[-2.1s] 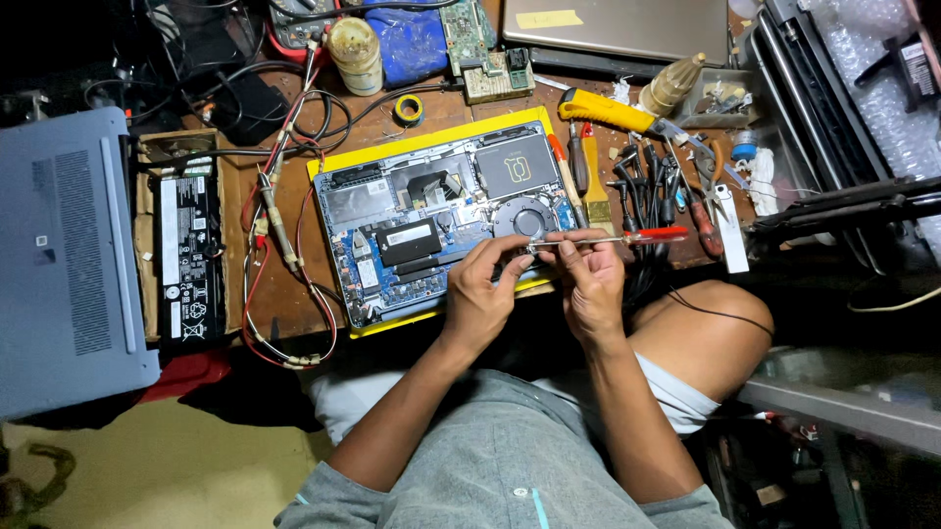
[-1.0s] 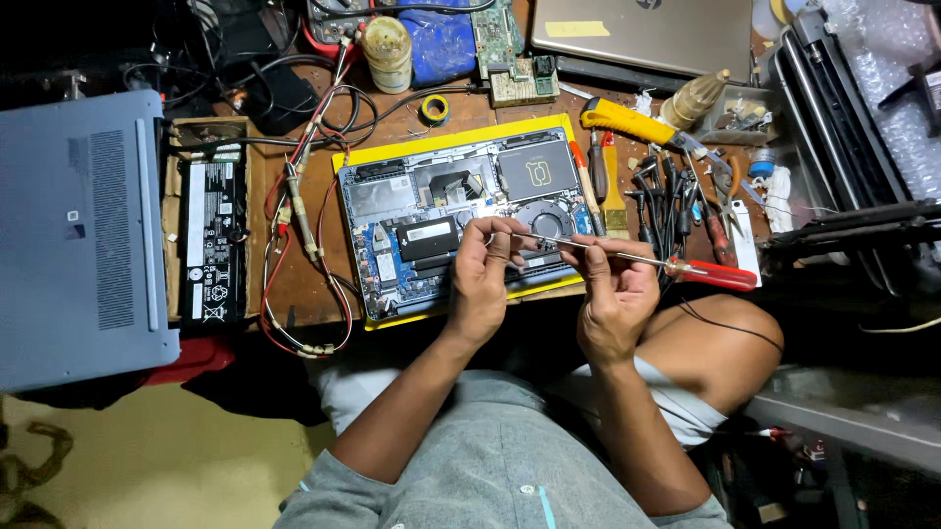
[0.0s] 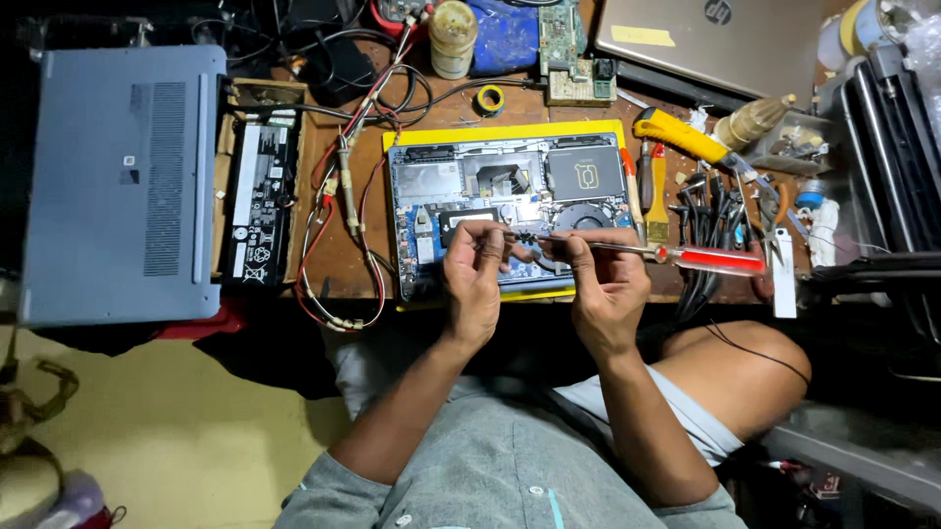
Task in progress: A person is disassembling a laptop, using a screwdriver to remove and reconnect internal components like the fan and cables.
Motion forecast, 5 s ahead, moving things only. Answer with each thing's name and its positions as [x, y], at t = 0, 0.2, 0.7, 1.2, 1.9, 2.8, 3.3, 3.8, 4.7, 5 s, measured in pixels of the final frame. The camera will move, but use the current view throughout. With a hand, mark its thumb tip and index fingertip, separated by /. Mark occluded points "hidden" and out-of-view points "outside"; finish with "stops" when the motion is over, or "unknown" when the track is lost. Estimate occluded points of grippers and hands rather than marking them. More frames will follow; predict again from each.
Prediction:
red-handled screwdriver: [653, 253] [614, 228] [446, 208] [417, 214] [400, 229] [402, 223] [396, 226] [400, 214] [298, 189] [351, 157]
black laptop battery with white label: [262, 201] [262, 201] [262, 201] [262, 201] [262, 201] [262, 201] [262, 201] [262, 201] [251, 181] [276, 179]
left hand: [498, 231]/[505, 233] [455, 235]/[464, 235] [336, 252]/[345, 234] [381, 258]/[385, 241] [406, 253]/[406, 242] [405, 237]/[418, 249] [390, 255]/[416, 265] [401, 247]/[399, 265] [269, 225]/[246, 220] [313, 236]/[255, 205]
right hand: [571, 238]/[573, 238] [521, 231]/[524, 228] [418, 245]/[414, 253] [409, 244]/[409, 252] [412, 268]/[409, 258] [358, 249]/[379, 213] [384, 244]/[359, 221] [378, 235]/[380, 199] [311, 214]/[320, 244] [343, 183]/[342, 200]

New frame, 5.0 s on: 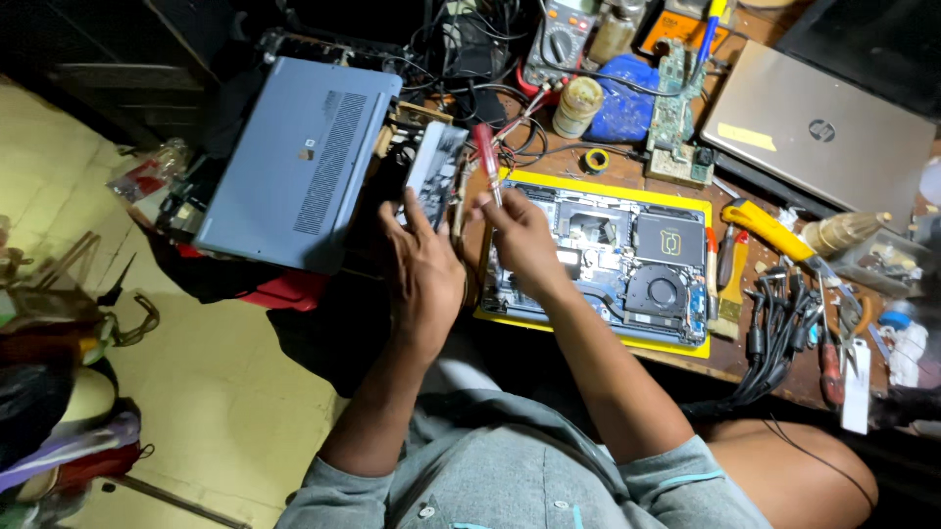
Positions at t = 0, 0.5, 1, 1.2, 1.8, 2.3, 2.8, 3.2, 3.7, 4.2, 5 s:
red-handled screwdriver: [493, 176] [687, 198] [657, 224] [657, 226] [703, 222] [633, 228] [640, 223] [641, 223] [639, 225] [641, 225] [813, 233]
black laptop battery with white label: [431, 179] [600, 209] [584, 217] [582, 218] [586, 208] [577, 214] [578, 217] [579, 217] [582, 215] [586, 215] [590, 217]
left hand: [443, 230]/[410, 195] [561, 232]/[570, 188] [547, 235]/[526, 196] [550, 233]/[526, 201] [550, 233]/[556, 191] [543, 234]/[540, 195] [541, 240]/[539, 201] [548, 239]/[549, 202] [556, 233]/[558, 199] stops
right hand: [481, 194]/[474, 208] [645, 221]/[651, 213] [632, 250]/[634, 242] [636, 248]/[637, 242] [686, 234]/[675, 221] [636, 260]/[635, 248] [641, 254]/[642, 246] [640, 253]/[639, 245] [639, 253]/[639, 245] [644, 251]/[642, 245] [793, 256]/[768, 228]

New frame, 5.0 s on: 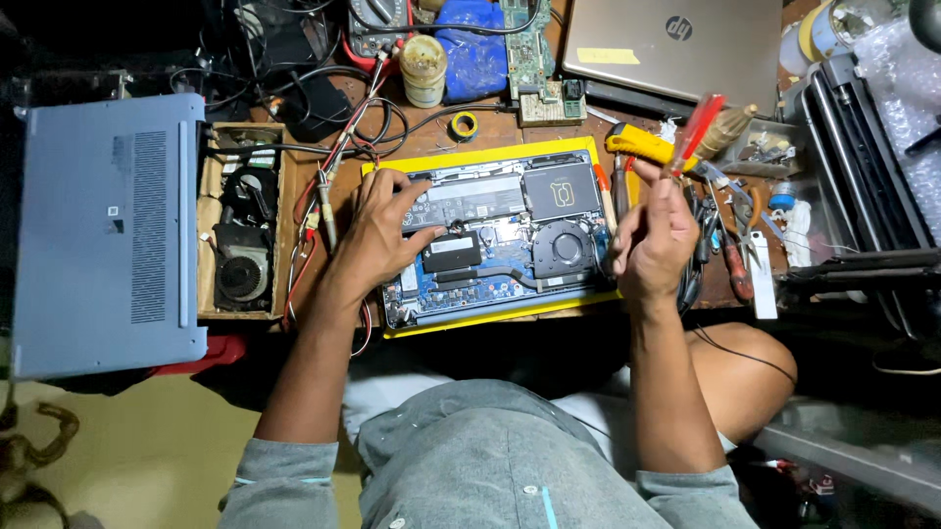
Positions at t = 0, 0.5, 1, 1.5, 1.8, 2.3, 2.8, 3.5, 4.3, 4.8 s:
red-handled screwdriver: [678, 159] [613, 190] [593, 193] [486, 176] [486, 176] [483, 177] [568, 140] [521, 137] [696, 169] [694, 220]
left hand: [437, 224]/[430, 187] [438, 225]/[429, 186] [421, 206]/[394, 170] [392, 240]/[376, 217] [393, 239]/[378, 216] [396, 224]/[381, 196] [456, 230]/[449, 201] [511, 214]/[503, 179] [519, 232]/[542, 197] [587, 261]/[592, 237]
right hand: [665, 189]/[637, 163] [605, 216]/[582, 205] [575, 220]/[570, 207] [498, 224]/[497, 195] [495, 218]/[496, 196] [495, 213]/[492, 192] [559, 170]/[553, 165] [529, 172]/[530, 159] [687, 183]/[661, 172] [659, 231]/[664, 216]

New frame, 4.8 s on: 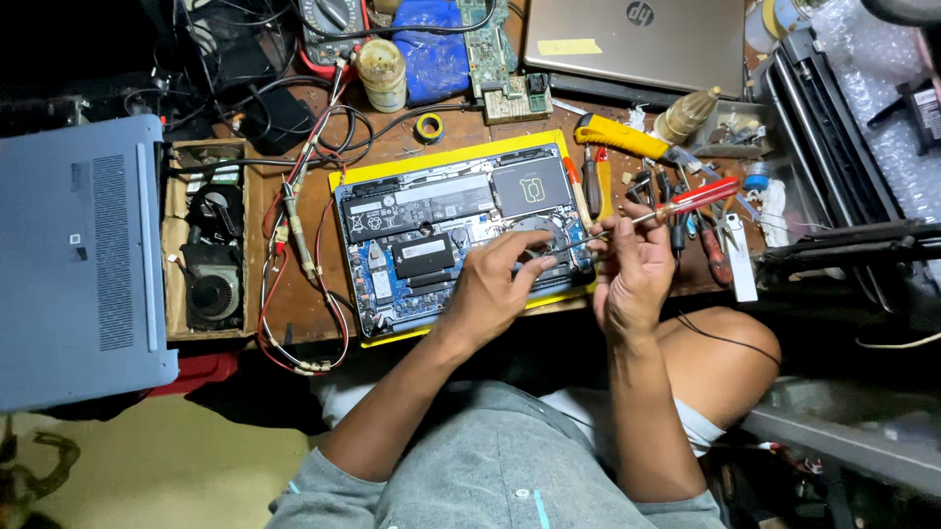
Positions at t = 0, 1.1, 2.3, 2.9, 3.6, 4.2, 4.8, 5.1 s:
red-handled screwdriver: [659, 210] [633, 259] [642, 241] [539, 116] [515, 104] [506, 95] [502, 79] [487, 81]
left hand: [551, 260]/[555, 235] [515, 269]/[520, 265] [470, 237]/[477, 206] [495, 219]/[490, 187] [487, 142]/[492, 144] [504, 132]/[495, 128] [496, 126]/[498, 109] [477, 128]/[486, 129]
right hand: [624, 224]/[630, 208] [566, 259]/[571, 257] [573, 221]/[579, 221] [495, 145]/[503, 143] [488, 149]/[513, 161] [480, 99]/[521, 104] [479, 79]/[520, 80] [473, 88]/[477, 58]

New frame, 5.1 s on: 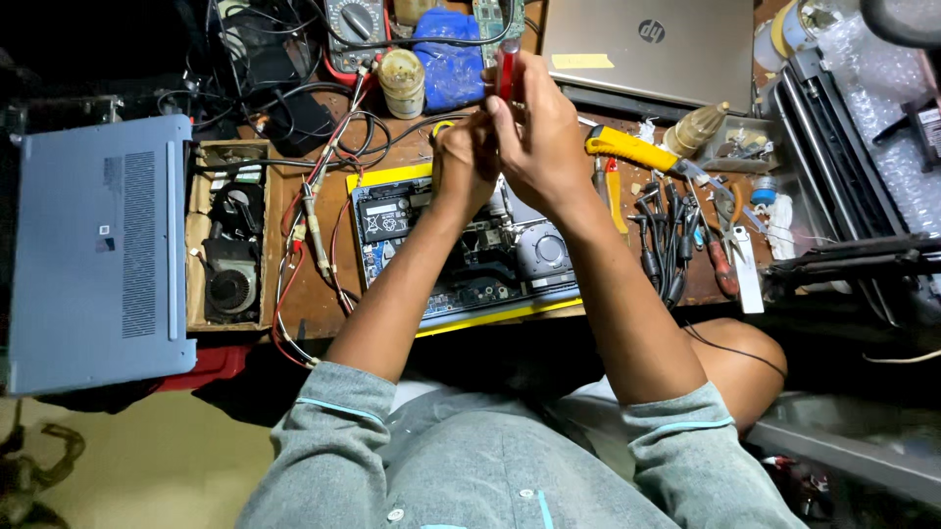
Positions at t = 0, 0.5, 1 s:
red-handled screwdriver: [506, 91] [548, 105] [638, 222]
left hand: [493, 136]/[501, 137] [506, 186]/[501, 155] [529, 250]/[520, 223]
right hand: [493, 96]/[498, 69] [537, 96]/[556, 99] [566, 226]/[568, 224]

